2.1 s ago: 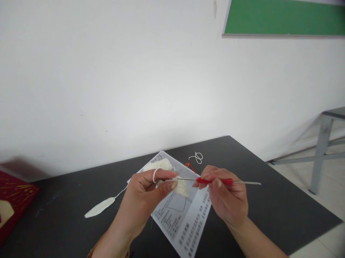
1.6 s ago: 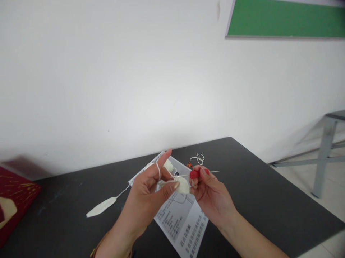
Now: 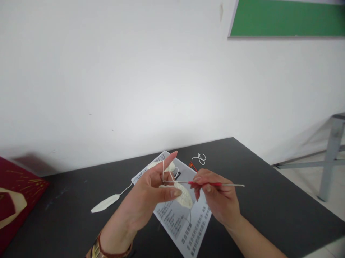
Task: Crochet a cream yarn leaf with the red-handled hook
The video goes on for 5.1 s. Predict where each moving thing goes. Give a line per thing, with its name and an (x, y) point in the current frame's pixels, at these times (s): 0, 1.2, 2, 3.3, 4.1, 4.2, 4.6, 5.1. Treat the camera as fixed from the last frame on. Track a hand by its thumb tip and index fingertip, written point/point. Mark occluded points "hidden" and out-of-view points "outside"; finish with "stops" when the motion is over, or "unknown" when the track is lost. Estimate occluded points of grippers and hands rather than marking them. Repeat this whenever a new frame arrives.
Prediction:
red-handled crochet hook: (206, 184) (204, 180) (197, 177) (194, 177) (205, 177) stops
cream crocheted leaf: (183, 195) (179, 208) (185, 194) (187, 192) (195, 189) (194, 190) (193, 194) (194, 189)
left hand: (181, 190)/(175, 154) (179, 205)/(184, 176) (187, 191)/(171, 150) (188, 187)/(174, 150) (190, 187)/(174, 156) (190, 187)/(173, 156) (188, 190)/(175, 161) (189, 185)/(175, 154)
right hand: (205, 185)/(199, 182) (207, 173)/(203, 179) (197, 170)/(191, 175) (194, 172)/(190, 174) (196, 178)/(196, 178) (195, 179)/(196, 179) (194, 183)/(195, 182) (194, 180)/(196, 178)

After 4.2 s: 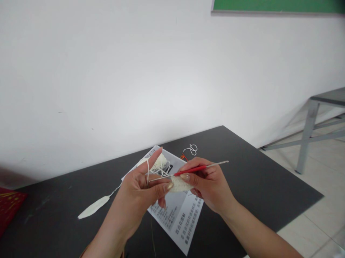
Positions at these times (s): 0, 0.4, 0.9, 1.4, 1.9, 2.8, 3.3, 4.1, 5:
red-handled crochet hook: (191, 170) (190, 173) (191, 171) (185, 168) (188, 167) (187, 168) (198, 166) (206, 181) (189, 182)
cream crocheted leaf: (181, 184) (180, 189) (181, 183) (179, 185) (172, 182) (177, 194) (178, 205) (178, 202) (173, 165)
left hand: (176, 182)/(160, 151) (174, 185)/(162, 156) (175, 180)/(161, 148) (173, 183)/(163, 150) (166, 180)/(156, 147) (172, 192)/(168, 156) (174, 200)/(172, 162) (173, 197)/(170, 162) (167, 170)/(156, 149)
right hand: (181, 173)/(183, 172) (180, 178)/(181, 176) (181, 173)/(183, 172) (186, 164)/(181, 168) (186, 165)/(183, 166) (189, 161)/(186, 169) (198, 161)/(196, 171) (201, 188)/(194, 193) (187, 183)/(176, 182)

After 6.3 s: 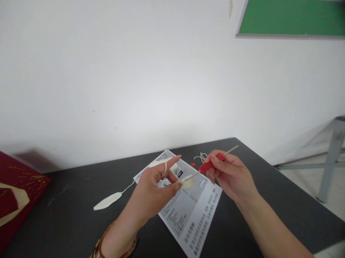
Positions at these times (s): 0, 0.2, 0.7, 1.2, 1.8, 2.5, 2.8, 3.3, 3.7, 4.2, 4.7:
red-handled crochet hook: (212, 163) (203, 165) (201, 167) (197, 194) (214, 176) (221, 180) (208, 172) (205, 171) (201, 197) (214, 174) (220, 179)
cream crocheted leaf: (187, 183) (187, 176) (186, 173) (188, 170) (186, 190) (184, 211) (187, 200) (186, 179) (189, 174) (189, 192) (186, 211)
left hand: (181, 183)/(178, 186) (183, 177)/(181, 157) (184, 173)/(174, 150) (184, 170)/(174, 152) (184, 187)/(182, 158) (181, 208)/(191, 180) (184, 198)/(191, 179) (184, 179)/(184, 160) (187, 174)/(178, 154) (186, 193)/(187, 164) (182, 209)/(193, 181)
right hand: (210, 156)/(207, 163) (202, 160)/(197, 163) (199, 163)/(196, 164) (195, 190)/(186, 182) (213, 177)/(207, 175) (222, 182)/(216, 183) (208, 167)/(205, 172) (204, 168)/(199, 168) (198, 193)/(192, 187) (214, 175)/(210, 175) (223, 179)/(217, 180)

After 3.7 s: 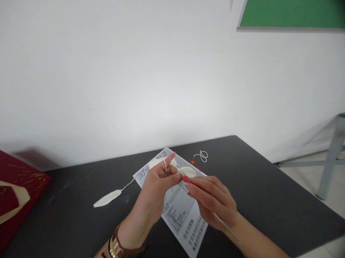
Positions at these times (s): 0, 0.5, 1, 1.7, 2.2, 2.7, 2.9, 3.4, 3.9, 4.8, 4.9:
red-handled crochet hook: (198, 195) (211, 172) (218, 177) (205, 168) (209, 168) (209, 168) (209, 168) (209, 169) (209, 169) (200, 172) (200, 172)
cream crocheted leaf: (187, 172) (186, 190) (183, 208) (188, 192) (192, 194) (191, 194) (192, 198) (189, 206) (187, 209) (194, 194) (195, 195)
left hand: (185, 172)/(177, 152) (184, 190)/(186, 162) (179, 206)/(191, 179) (185, 191)/(190, 171) (187, 190)/(191, 179) (186, 187)/(191, 181) (187, 192)/(191, 181) (187, 192)/(191, 181) (186, 189)/(193, 181) (195, 191)/(198, 173) (195, 191)/(197, 173)
right hand: (196, 191)/(190, 185) (212, 173)/(207, 173) (220, 177)/(215, 178) (206, 164)/(202, 167) (208, 162)/(207, 167) (208, 163)/(206, 167) (208, 164)/(207, 167) (208, 163)/(207, 168) (209, 164)/(207, 169) (202, 166)/(198, 168) (202, 166)/(197, 168)

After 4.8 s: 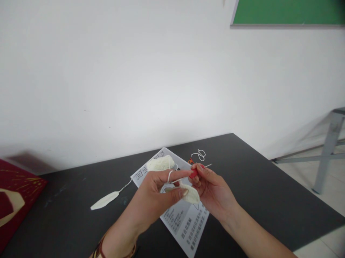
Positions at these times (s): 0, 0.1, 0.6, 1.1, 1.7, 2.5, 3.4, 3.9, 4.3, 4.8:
red-handled crochet hook: (196, 172) (196, 172) (201, 169) (202, 169) (203, 170) (205, 175) (190, 174) (193, 174) (195, 176) (198, 179)
cream crocheted leaf: (190, 194) (190, 196) (186, 201) (186, 206) (187, 207) (186, 207) (188, 187) (184, 188) (188, 193) (186, 184)
left hand: (191, 191)/(193, 173) (191, 191)/(192, 173) (185, 190)/(188, 178) (185, 191)/(190, 178) (184, 193)/(190, 181) (182, 195)/(192, 178) (188, 180)/(186, 162) (168, 186)/(172, 180) (154, 183)/(151, 191) (184, 175)/(161, 148)
right hand: (198, 166)/(194, 168) (197, 165)/(193, 167) (201, 163)/(199, 168) (202, 163)/(200, 168) (202, 164)/(200, 169) (204, 168)/(200, 175) (186, 174)/(185, 171) (189, 175)/(189, 176) (192, 180)/(192, 178) (187, 177)/(190, 176)

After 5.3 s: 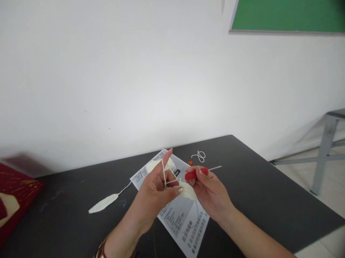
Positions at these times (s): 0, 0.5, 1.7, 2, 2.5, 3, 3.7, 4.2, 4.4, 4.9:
red-handled crochet hook: (196, 173) (200, 174) (195, 172) (193, 173) (198, 172) (199, 172) (198, 174) (192, 181) (192, 179) (197, 181)
left hand: (184, 186)/(170, 152) (179, 179)/(160, 148) (178, 180)/(158, 145) (179, 183)/(171, 152) (181, 185)/(183, 179) (180, 185)/(183, 180) (183, 187)/(184, 171) (182, 180)/(154, 148) (181, 180)/(162, 149) (148, 165)/(153, 175)
right hand: (197, 168)/(190, 171) (197, 171)/(193, 170) (193, 168)/(190, 169) (195, 168)/(191, 170) (198, 166)/(195, 169) (200, 166)/(198, 168) (199, 169)/(195, 171) (187, 183)/(183, 176) (187, 181)/(184, 177) (193, 186)/(190, 182)

